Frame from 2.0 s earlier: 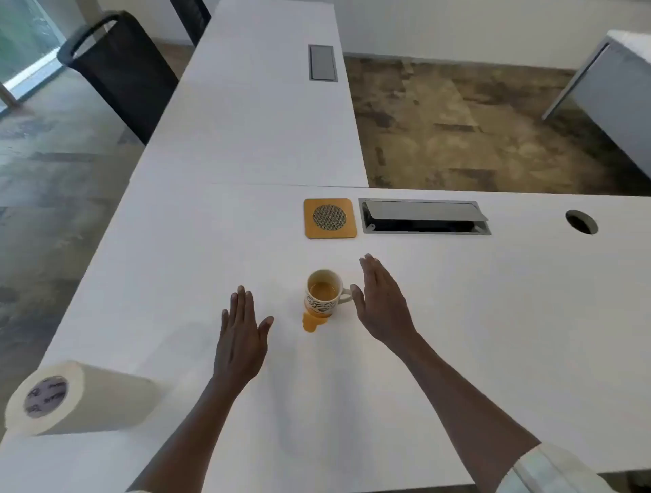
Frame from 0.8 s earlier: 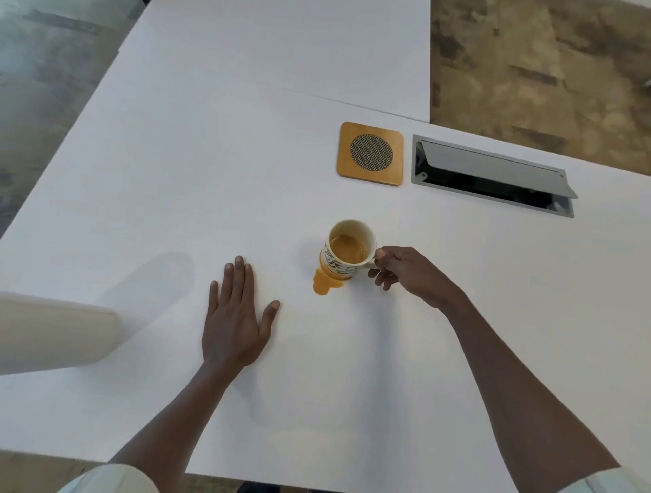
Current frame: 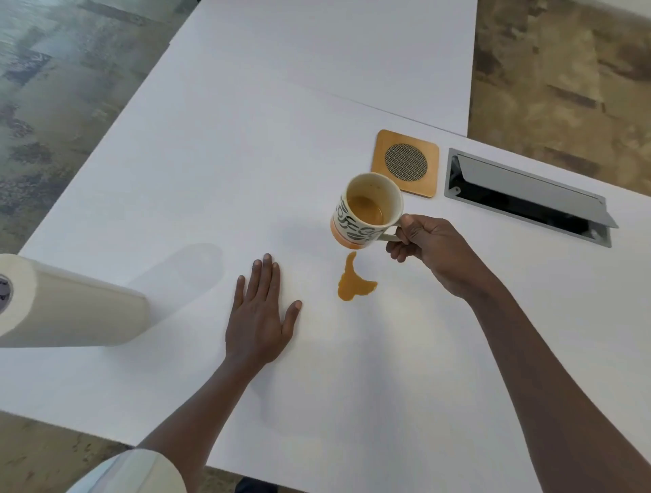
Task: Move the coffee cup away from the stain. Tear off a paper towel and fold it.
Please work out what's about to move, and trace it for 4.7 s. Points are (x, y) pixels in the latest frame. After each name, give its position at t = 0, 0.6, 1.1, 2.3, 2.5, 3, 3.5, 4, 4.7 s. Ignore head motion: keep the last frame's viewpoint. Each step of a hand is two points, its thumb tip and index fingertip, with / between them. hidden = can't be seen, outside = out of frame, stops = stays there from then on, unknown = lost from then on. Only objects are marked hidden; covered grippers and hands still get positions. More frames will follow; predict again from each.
patterned coffee mug: (367, 210) (287, 186) (275, 193) stops
white paper towel roll: (63, 305) (63, 305) (63, 305) (63, 305) (63, 305) (63, 305) (73, 316) (93, 304) (91, 326)
white paper towel sheet: hidden hidden hidden hidden hidden hidden hidden (110, 263) (148, 302)
left hand: (293, 300)/(271, 264) (293, 300)/(272, 264) (293, 299)/(272, 265) (289, 314)/(268, 272) (241, 298)/(235, 268) (87, 296)/outside (84, 322)/outside (85, 343)/(35, 218) (107, 321)/(66, 264)
right hand: (403, 216)/(400, 245) (314, 192)/(307, 214) (300, 198)/(298, 223) (325, 268)/(319, 284) (297, 289)/(292, 305) (223, 310)/(224, 317) (96, 318)/(113, 261) (114, 261)/(119, 244) (198, 279)/(205, 277)

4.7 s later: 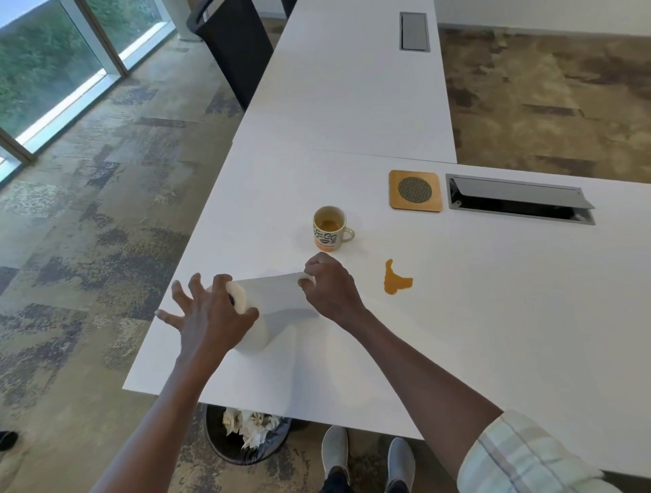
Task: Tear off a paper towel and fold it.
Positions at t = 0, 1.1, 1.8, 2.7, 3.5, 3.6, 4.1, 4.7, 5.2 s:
white paper towel roll: (244, 317) (232, 318) (227, 315) (215, 304) (226, 307) stops
white paper towel sheet: (277, 297) (273, 284) (263, 296) (300, 288) (331, 275) (336, 264) (381, 240) (408, 266) (407, 280)
left hand: (255, 312)/(227, 281) (228, 336)/(222, 288) (220, 327)/(218, 283) (205, 307)/(195, 270) (267, 271)/(240, 234) (263, 250)/(256, 232) (335, 250)/(321, 236) (362, 241)/(358, 245) (361, 259)/(363, 270)
right hand: (305, 278)/(306, 278) (310, 295)/(300, 266) (306, 279)/(302, 287) (342, 281)/(340, 289) (374, 253)/(368, 256) (377, 245)/(375, 250) (420, 251)/(417, 241) (457, 245)/(445, 238) (450, 267)/(450, 265)

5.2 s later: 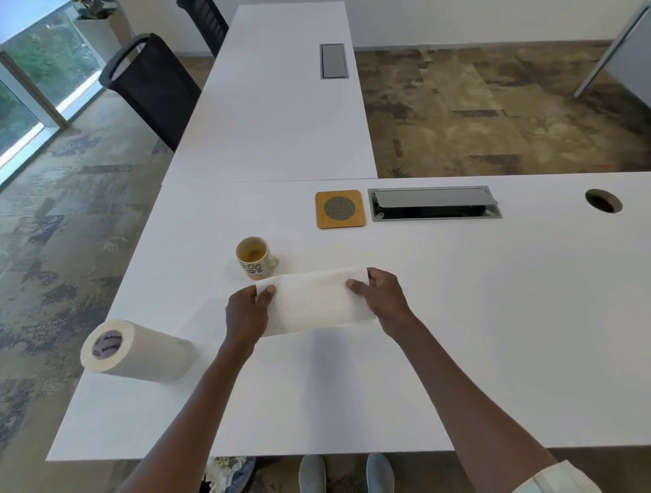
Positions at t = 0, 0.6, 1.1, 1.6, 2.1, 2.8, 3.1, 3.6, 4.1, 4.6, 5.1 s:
white paper towel sheet: (313, 301) (324, 328) (323, 334) (323, 323) (324, 309) (325, 301) (329, 302) (327, 302) (325, 307) (327, 290) (320, 284)
left hand: (268, 287)/(272, 297) (291, 333)/(283, 332) (295, 324)/(293, 312) (292, 306)/(293, 304) (295, 293)/(295, 290) (303, 281)/(300, 278) (312, 294)/(312, 280) (303, 294)/(306, 279) (303, 294)/(304, 293) (304, 270)/(305, 267) (307, 273)/(302, 273)
right hand: (349, 283)/(350, 280) (356, 320)/(352, 313) (348, 319)/(350, 314) (348, 311)/(349, 310) (347, 301)/(351, 297) (359, 303)/(349, 298) (355, 304)/(344, 291) (344, 306)/(346, 293) (348, 307)/(347, 306) (347, 286)/(348, 286) (323, 279)/(335, 287)

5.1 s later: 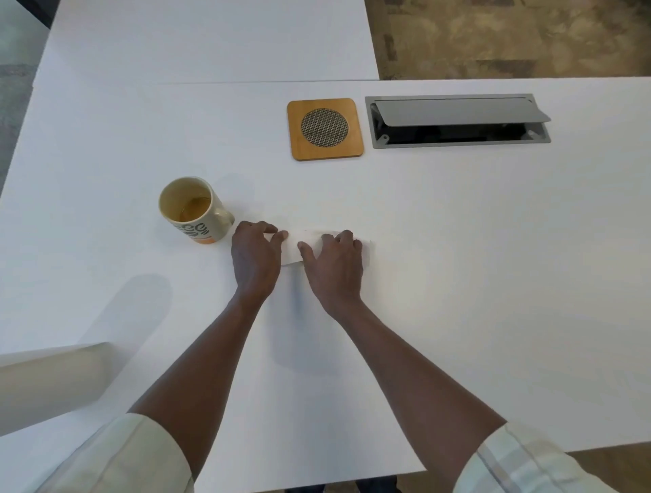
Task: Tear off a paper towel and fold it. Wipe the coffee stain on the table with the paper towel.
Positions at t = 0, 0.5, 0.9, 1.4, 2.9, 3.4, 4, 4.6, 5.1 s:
white paper towel sheet: (301, 247) (297, 253) (302, 248) (298, 250) (294, 239) (279, 282) (273, 283) (305, 299) (255, 302)
left hand: (280, 231)/(274, 231) (198, 363)/(178, 358) (195, 373)/(163, 372) (196, 372)/(163, 372) (197, 371)/(162, 373) (197, 372)/(162, 372) (196, 372)/(159, 372) (196, 371)/(149, 366) (196, 372)/(148, 366)
right hand: (305, 241)/(323, 251) (306, 248)/(306, 244) (288, 254)/(306, 242) (288, 251)/(321, 241) (283, 254)/(306, 235) (300, 295)/(291, 273) (297, 295)/(285, 271) (331, 313)/(313, 290) (279, 318)/(260, 299)

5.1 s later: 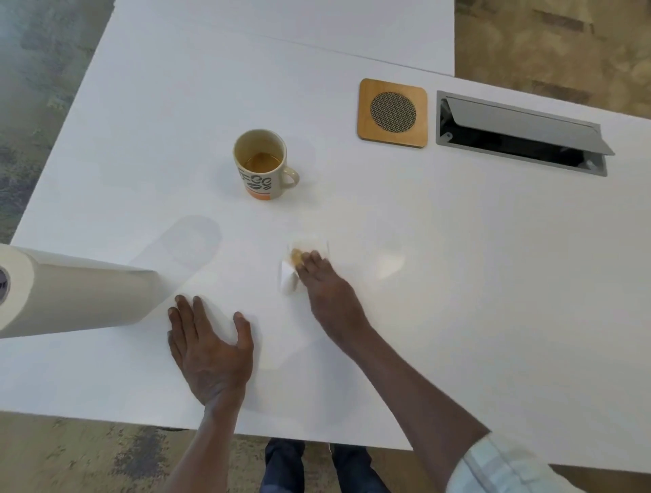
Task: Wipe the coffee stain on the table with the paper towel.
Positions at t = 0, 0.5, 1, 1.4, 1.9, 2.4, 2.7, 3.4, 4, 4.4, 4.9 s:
patterned coffee mug: (261, 165) (261, 165) (261, 165) (261, 165) (261, 165) (261, 165) (261, 165) (262, 162) (260, 162) (241, 156) (190, 136)
white paper towel sheet: (298, 264) (307, 226) (385, 260) (369, 258) (274, 241) (355, 302) (398, 245) (335, 247) (326, 208) (308, 197) (274, 195)
left hand: (234, 317)/(189, 301) (234, 316)/(190, 302) (234, 315)/(190, 302) (235, 316)/(191, 302) (234, 316)/(191, 302) (234, 317)/(191, 302) (237, 318)/(193, 303) (299, 174)/(293, 184) (292, 169)/(304, 170) (259, 179)/(271, 179) (199, 160)/(218, 172)
right hand: (320, 285)/(302, 264) (325, 236)/(313, 220) (399, 281)/(392, 262) (385, 275)/(376, 256) (295, 253)/(281, 239) (378, 314)/(361, 300) (410, 264)/(403, 242) (351, 269)/(336, 250) (342, 227)/(329, 213) (325, 214)/(313, 198) (290, 211)/(280, 197)

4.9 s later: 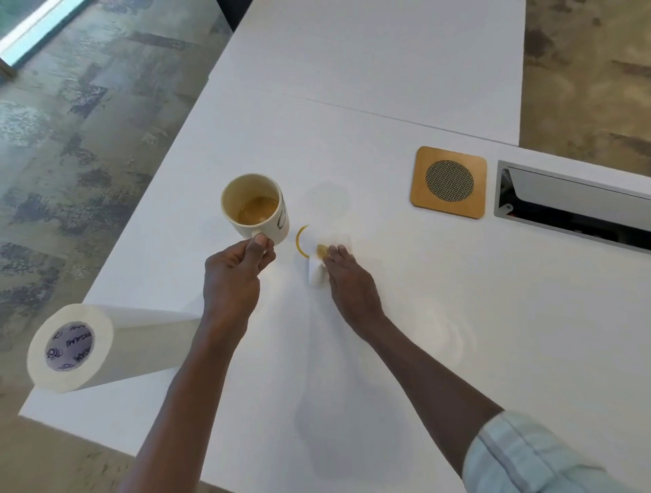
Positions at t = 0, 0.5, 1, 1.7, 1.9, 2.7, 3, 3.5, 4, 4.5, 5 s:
patterned coffee mug: (255, 208) (244, 208) (254, 204) (260, 194) (266, 194) (269, 191) (260, 190) (250, 189) (244, 187) (252, 186) (265, 194)
white paper towel sheet: (321, 255) (316, 259) (310, 271) (331, 259) (282, 268) (297, 296) (293, 306) (313, 248) (327, 275) (334, 264) (341, 254)
left hand: (260, 235)/(275, 246) (246, 233)/(261, 245) (255, 230)/(269, 242) (262, 220)/(276, 232) (267, 220)/(281, 231) (269, 215)/(281, 226) (262, 216)/(275, 226) (250, 215)/(263, 225) (244, 214)/(258, 225) (250, 215)/(265, 228) (259, 224)/(277, 239)
right hand: (335, 273)/(327, 258) (335, 277)/(324, 261) (323, 287)/(315, 275) (343, 272)/(338, 258) (289, 285)/(287, 268) (325, 301)/(312, 287) (314, 334)/(306, 304) (337, 267)/(328, 252) (335, 287)/(328, 271) (278, 248)/(273, 244) (356, 268)/(345, 261)

